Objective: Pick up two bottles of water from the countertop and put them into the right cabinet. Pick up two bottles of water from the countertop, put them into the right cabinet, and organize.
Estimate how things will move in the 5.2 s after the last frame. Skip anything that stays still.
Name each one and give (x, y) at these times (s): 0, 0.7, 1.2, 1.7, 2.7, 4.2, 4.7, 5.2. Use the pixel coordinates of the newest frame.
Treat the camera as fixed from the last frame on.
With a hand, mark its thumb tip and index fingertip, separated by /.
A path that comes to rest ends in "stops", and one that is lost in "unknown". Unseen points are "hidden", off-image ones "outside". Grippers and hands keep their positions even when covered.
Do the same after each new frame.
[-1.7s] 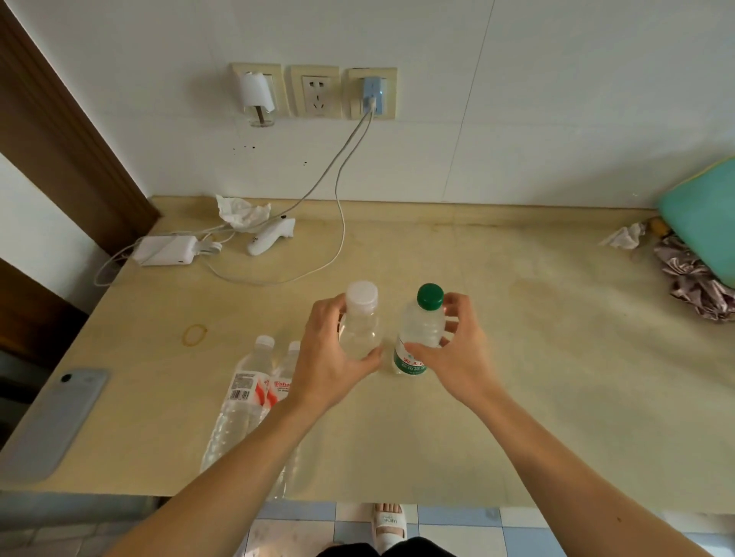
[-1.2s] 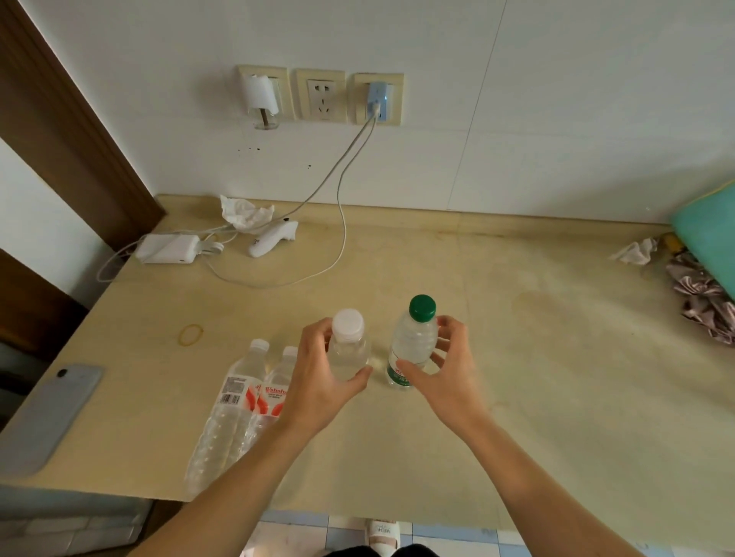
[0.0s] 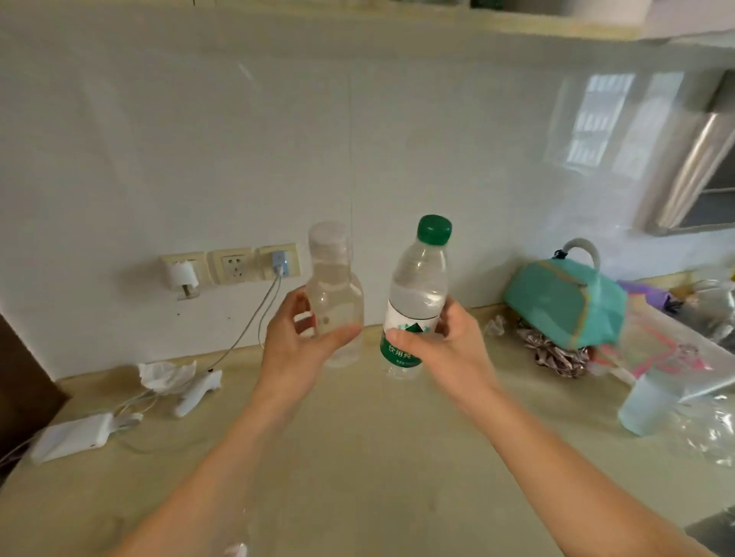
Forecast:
clear long-necked bottle with white cap: (334, 295) outside outside outside outside stops
green-capped water bottle: (416, 299) outside outside outside outside stops
white-capped water bottle with red label: hidden hidden hidden hidden hidden outside (160, 533) (181, 524)
white-capped water bottle with red label: hidden hidden hidden hidden hidden (217, 554) (231, 510) (251, 503)
left hand: (361, 326)/(329, 292) outside outside outside outside (197, 547)/(183, 526) (202, 533)/(175, 483) outside/(179, 517)
right hand: (389, 338)/(407, 305) outside outside outside (416, 58)/(413, 11) (208, 548)/(238, 484) (224, 530)/(246, 464) (240, 556)/(260, 499)

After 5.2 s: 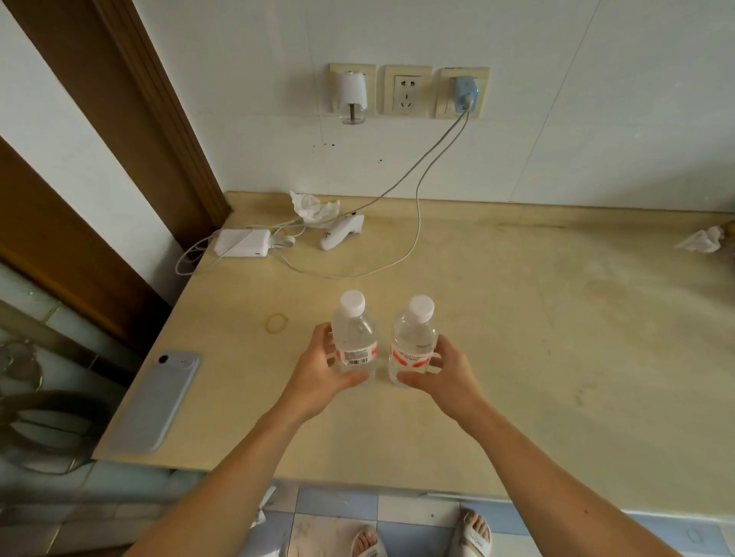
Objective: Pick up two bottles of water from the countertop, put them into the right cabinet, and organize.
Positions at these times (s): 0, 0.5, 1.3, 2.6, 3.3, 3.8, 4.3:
white-capped water bottle with red label: (354, 336) (380, 290) hidden hidden hidden hidden hidden
white-capped water bottle with red label: (413, 340) (446, 310) hidden hidden hidden hidden hidden
left hand: (369, 376)/(344, 330) (395, 335)/(375, 291) unknown
right hand: (397, 378)/(414, 339) (425, 348)/(441, 311) unknown

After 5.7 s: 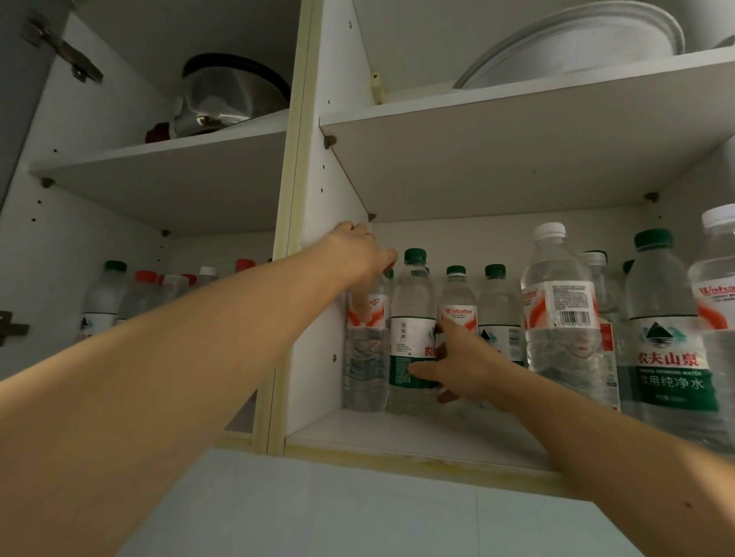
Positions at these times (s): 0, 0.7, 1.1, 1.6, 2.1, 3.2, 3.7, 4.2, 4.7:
clear long-necked bottle with white cap: (606, 333) (606, 333) (606, 333) (606, 333) (570, 346) (523, 342) (511, 344) (523, 358) (523, 358)
white-capped water bottle with red label: (563, 327) (563, 327) (563, 327) (558, 331) (491, 331) (469, 334) (463, 334) (463, 344) (526, 331)
white-capped water bottle with red label: (721, 322) (721, 322) (721, 322) (721, 322) (721, 322) (721, 322) (721, 322) (721, 322) outside
white-capped water bottle with red label: (366, 333) (364, 332) (372, 320) stops
left hand: (367, 319)/(382, 259) (398, 275)/(399, 237) (531, 281)/(499, 252) (585, 327)/(533, 292) (515, 336)/(474, 254) (479, 333)/(476, 257) (474, 333)/(472, 259) (489, 301)/(466, 254) (654, 279)/(610, 232)
right hand: (411, 369)/(417, 339) (423, 365)/(426, 338) (594, 315)/(580, 307) (613, 332)/(624, 315) (557, 359)/(579, 352) (518, 363)/(516, 358) (508, 364)/(509, 359) (536, 338)/(543, 326) (731, 381)/outside

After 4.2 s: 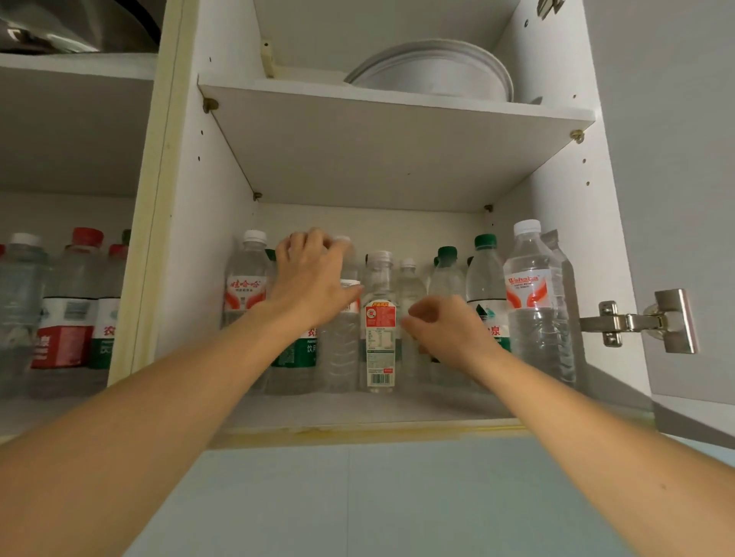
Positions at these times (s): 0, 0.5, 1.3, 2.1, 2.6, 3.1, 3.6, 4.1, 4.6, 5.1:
green-capped water bottle: (488, 304) (488, 304) (488, 304) (488, 304) (488, 304) (488, 304) (488, 304) (488, 304) (484, 317) (466, 317)
white-capped water bottle with red label: (341, 322) (390, 307) stops
white-capped water bottle with red label: (536, 306) (531, 310) (530, 312) (528, 313) (527, 315) (528, 313) (528, 314) (527, 311) (528, 310) (506, 314)
green-capped water bottle: (447, 293) (447, 293) (444, 314) (423, 317) stops
left hand: (367, 285)/(350, 242) (484, 270)/(459, 232) (445, 247)/(442, 242) (426, 241)/(417, 248) (447, 263)/(428, 224) (407, 366)/(442, 282) (439, 360)/(451, 303) (492, 279)/(480, 241) (490, 250)/(487, 242) (477, 246)/(465, 239)
right hand: (402, 317)/(409, 307) (521, 343)/(549, 284) (529, 347)/(557, 283) (537, 360)/(558, 289) (539, 364)/(554, 296) (536, 365)/(549, 297) (536, 363)/(551, 301) (539, 363)/(551, 307) (544, 355)/(552, 314) (513, 361)/(518, 338)

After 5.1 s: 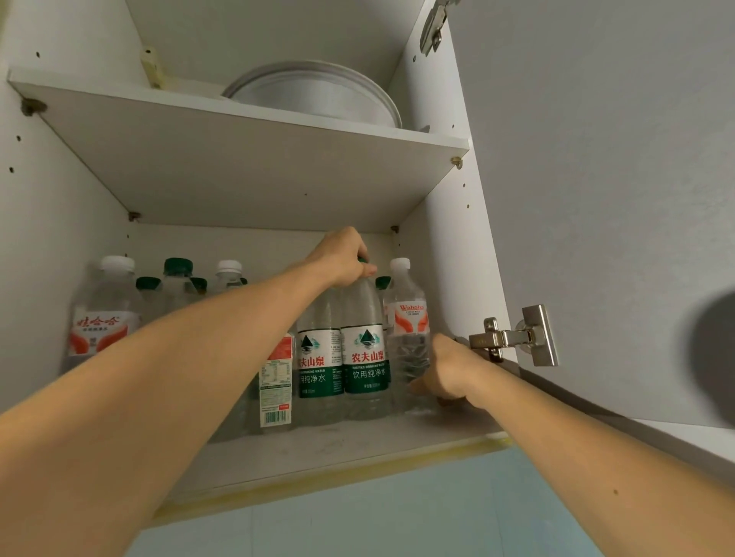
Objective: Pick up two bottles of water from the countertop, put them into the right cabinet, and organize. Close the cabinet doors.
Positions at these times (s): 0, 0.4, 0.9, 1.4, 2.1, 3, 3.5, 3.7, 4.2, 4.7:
grey cabinet door: (609, 212) (609, 212) (609, 212) (609, 212) outside outside hidden hidden (226, 18) (279, 173)
left hand: (376, 267)/(367, 260) (374, 268)/(366, 268) (375, 268)/(366, 267) (373, 211)/(358, 210) outside unknown
right hand: (413, 383)/(420, 358) (404, 376)/(406, 368) (408, 382)/(411, 370) (418, 355)/(415, 347) unknown

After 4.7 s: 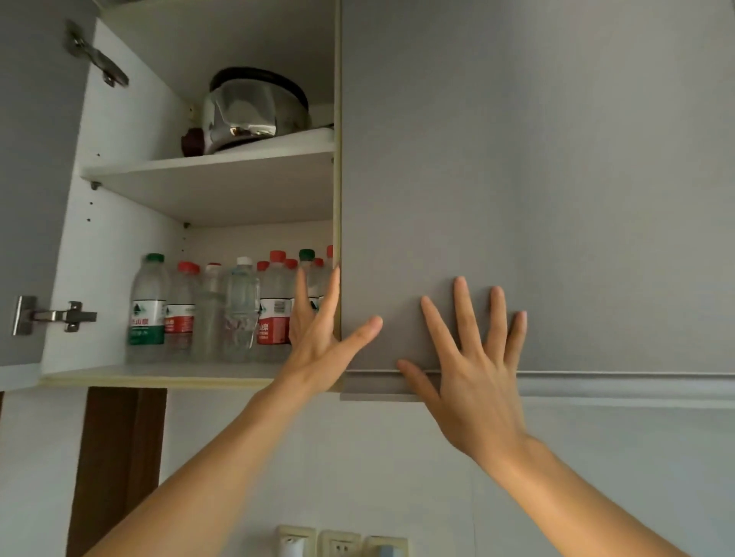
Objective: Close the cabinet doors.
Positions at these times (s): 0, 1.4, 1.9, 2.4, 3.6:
grey cabinet door: (34, 184) (34, 184) outside (163, 175) (224, 193)
left hand: (383, 321)/(338, 261) outside unknown
right hand: (408, 357)/(433, 301) outside outside outside (298, 351)/(319, 284)

